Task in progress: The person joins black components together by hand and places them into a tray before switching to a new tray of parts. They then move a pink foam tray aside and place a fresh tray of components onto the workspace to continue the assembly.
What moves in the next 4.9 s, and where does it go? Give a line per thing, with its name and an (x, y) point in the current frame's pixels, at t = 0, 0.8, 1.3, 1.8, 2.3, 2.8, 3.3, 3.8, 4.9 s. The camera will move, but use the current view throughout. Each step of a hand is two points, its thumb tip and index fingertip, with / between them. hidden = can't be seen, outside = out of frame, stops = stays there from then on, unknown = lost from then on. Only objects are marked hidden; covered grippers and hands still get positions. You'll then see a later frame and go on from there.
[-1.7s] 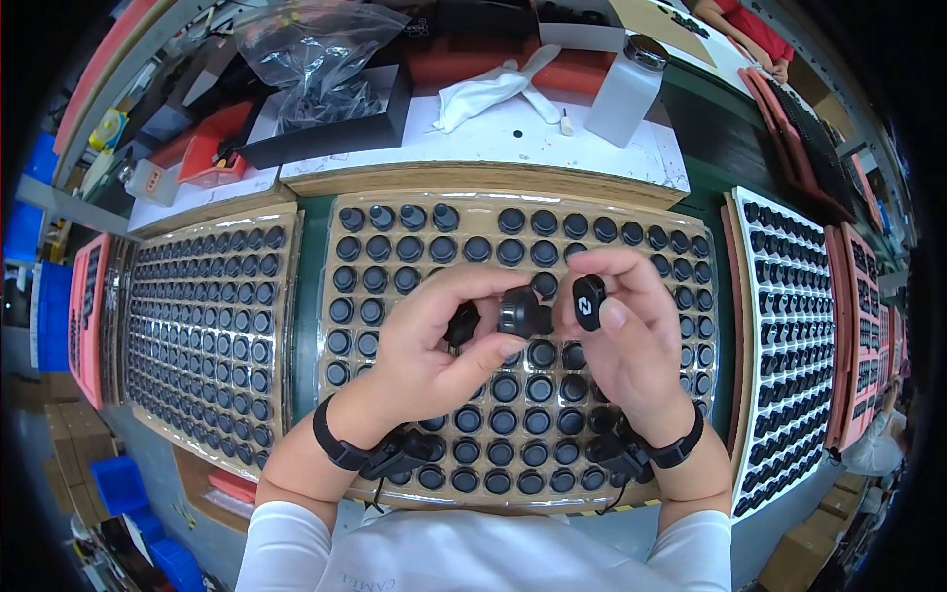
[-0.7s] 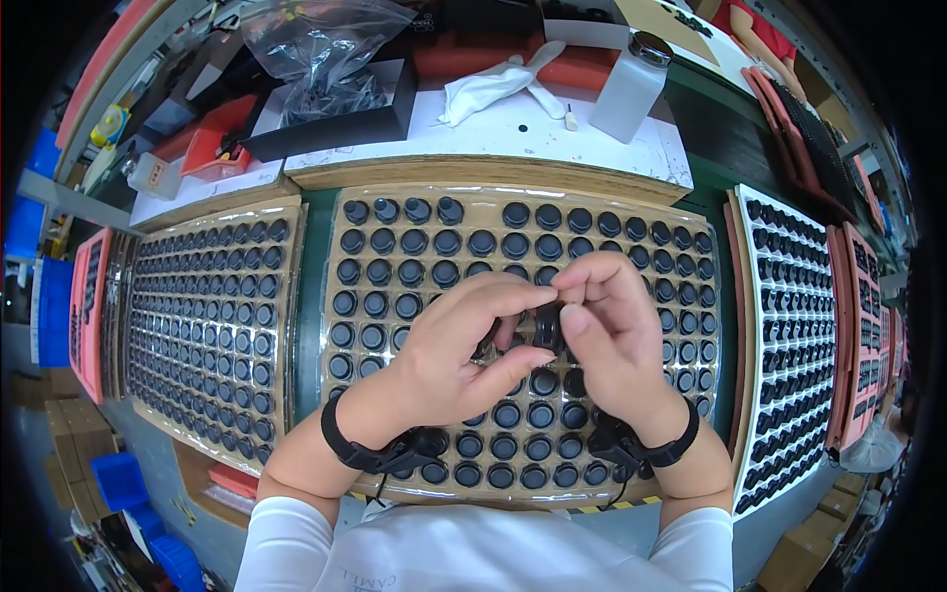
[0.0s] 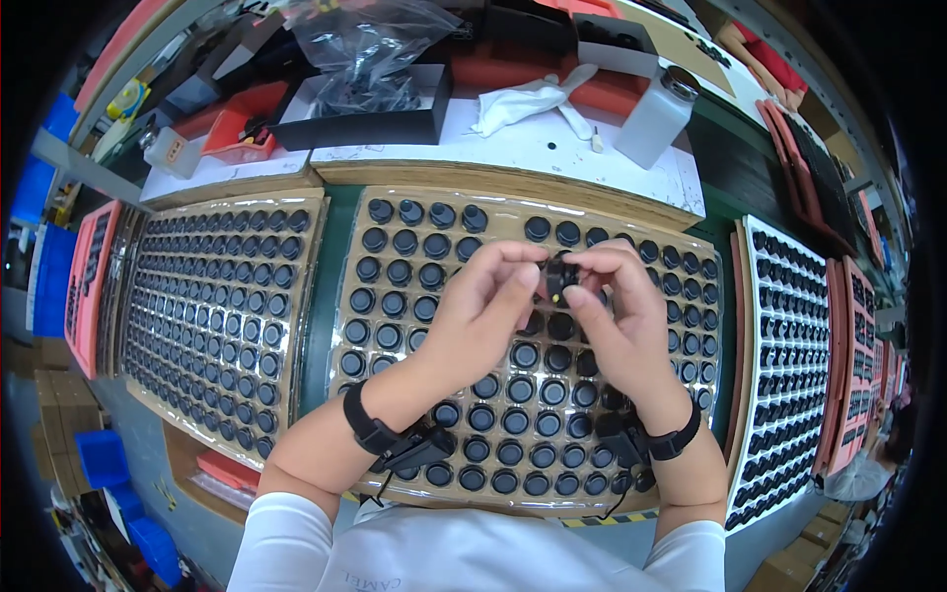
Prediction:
round black base: (552, 280) (501, 221) stops
round black base: (537, 229) (537, 229) (537, 229) (537, 229) (534, 222) (528, 280) (545, 286) (541, 300) (557, 326)
oval black cap with logo: (570, 277) (502, 214) stops
oval black cap with logo: hidden (481, 300) (489, 286) (527, 255) (532, 270) (538, 291) (546, 320) (612, 269) (574, 324)
oval black cap with logo: hidden hidden hidden hidden (483, 277) (484, 283) (485, 293) (480, 298) (497, 326)
left hand: (532, 274)/(541, 265) (453, 231)/(492, 260) (463, 233)/(498, 255) (493, 248)/(510, 252) (481, 250)/(502, 249) (501, 259)/(524, 270) (531, 313)/(541, 257) (527, 330)/(539, 269) (546, 356)/(552, 287)
right hand: (569, 295)/(572, 262) (494, 226)/(507, 209) (497, 286)/(503, 265) (533, 272)/(538, 257) (537, 231)/(545, 212) (543, 295)/(541, 261) (567, 288)/(560, 253) (642, 253)/(585, 248) (590, 307)/(592, 269)

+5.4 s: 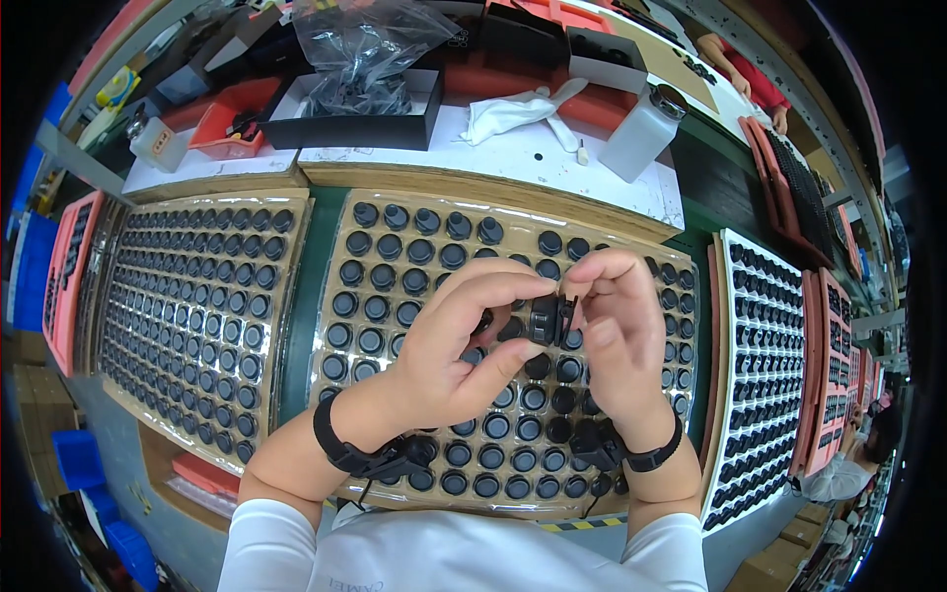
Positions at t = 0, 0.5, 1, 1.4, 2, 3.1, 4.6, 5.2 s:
round black base: (545, 320) (527, 256) (514, 237) stops
round black base: (549, 243) hidden hidden hidden (537, 244) (531, 296) (530, 320) (538, 326)
oval black cap with logo: (567, 318) (544, 248) (515, 231) stops
oval black cap with logo: (482, 320) (458, 292) (441, 272) (456, 273) hidden hidden (589, 314) (581, 319)
left hand: (529, 348)/(544, 284) (474, 256)/(490, 236) (436, 230)/(459, 233) (439, 229)/(473, 232) (446, 234)/(470, 237) (517, 328)/(521, 273) (527, 353)/(532, 290) (531, 356)/(537, 297)
right hand: (569, 322)/(579, 273) (535, 273)/(542, 237) (515, 239)/(529, 224) (477, 262)/(488, 243) (545, 244)/(553, 227) (548, 299)/(546, 260) (575, 316)/(576, 274) (568, 306)/(568, 274)

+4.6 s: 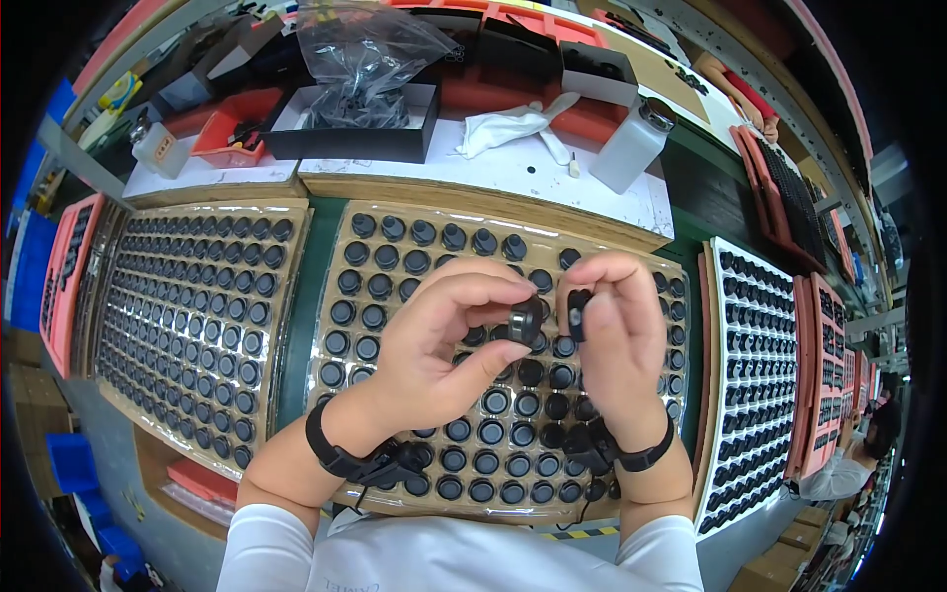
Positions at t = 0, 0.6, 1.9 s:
round black base: (522, 321) (530, 327) (513, 290)
oval black cap with logo: (577, 315) (570, 321) (533, 289)
left hand: (520, 354)/(523, 293) (523, 357)/(528, 301) (507, 313)/(504, 265)
right hand: (565, 318)/(564, 279) (558, 309)/(557, 279) (532, 310)/(535, 272)

